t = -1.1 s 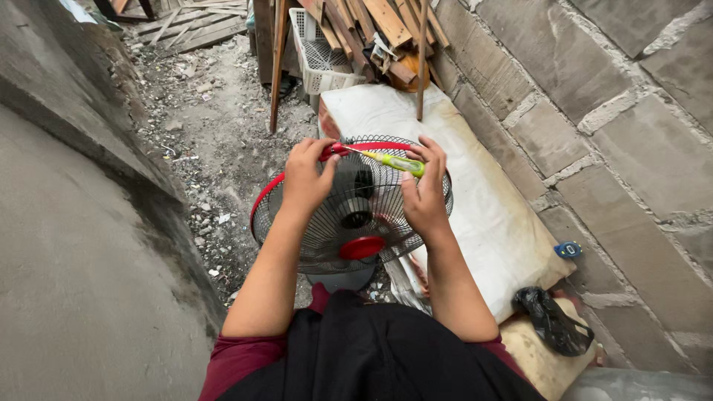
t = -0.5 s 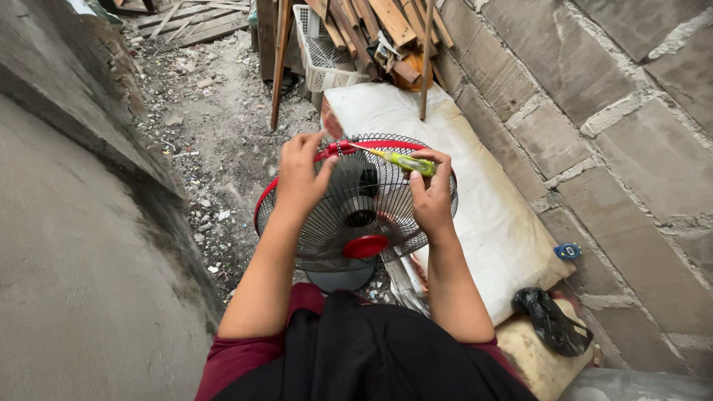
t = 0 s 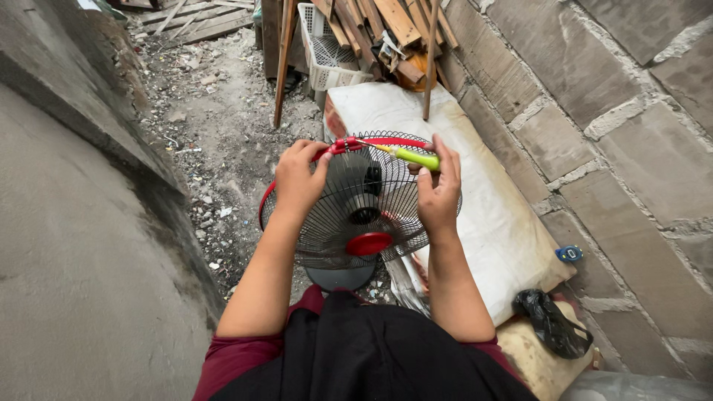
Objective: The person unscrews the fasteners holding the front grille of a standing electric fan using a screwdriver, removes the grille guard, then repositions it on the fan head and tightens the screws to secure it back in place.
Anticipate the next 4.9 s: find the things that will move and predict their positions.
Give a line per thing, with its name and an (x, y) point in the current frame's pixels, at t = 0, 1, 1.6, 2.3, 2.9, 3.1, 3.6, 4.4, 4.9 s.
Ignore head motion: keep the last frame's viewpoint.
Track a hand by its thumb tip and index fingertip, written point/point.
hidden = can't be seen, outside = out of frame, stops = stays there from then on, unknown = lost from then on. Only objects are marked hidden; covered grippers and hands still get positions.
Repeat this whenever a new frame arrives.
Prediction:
green and yellow screwdriver: (402, 154) (401, 151) (402, 153) (416, 125) (390, 122) (415, 118) (405, 141) (379, 143) (382, 143)
left hand: (327, 156)/(325, 149) (326, 158)/(324, 145) (346, 175)/(327, 141) (360, 153)/(348, 125) (352, 155)/(347, 139) (348, 152)/(342, 141) (338, 153)/(334, 145) (319, 161)/(315, 157) (319, 160)/(316, 156)
right hand: (425, 165)/(431, 140) (423, 156)/(425, 151) (421, 152)/(419, 147) (428, 137)/(431, 129) (397, 147)/(395, 139) (426, 139)/(424, 130) (434, 147)/(427, 134) (401, 147)/(390, 134) (397, 137)/(399, 131)

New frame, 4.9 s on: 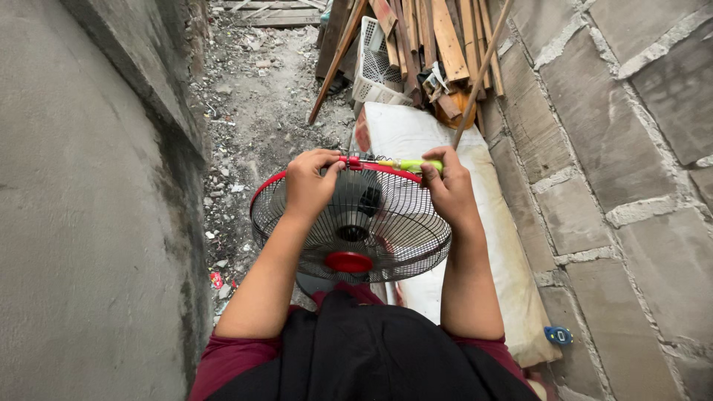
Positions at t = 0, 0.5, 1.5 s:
green and yellow screwdriver: (405, 165) (407, 166) (455, 166)
left hand: (341, 163)/(339, 158) (341, 165)/(338, 159) (353, 164)/(353, 146)
right hand: (422, 163)/(426, 157) (424, 167)/(428, 162) (459, 179)/(461, 164)

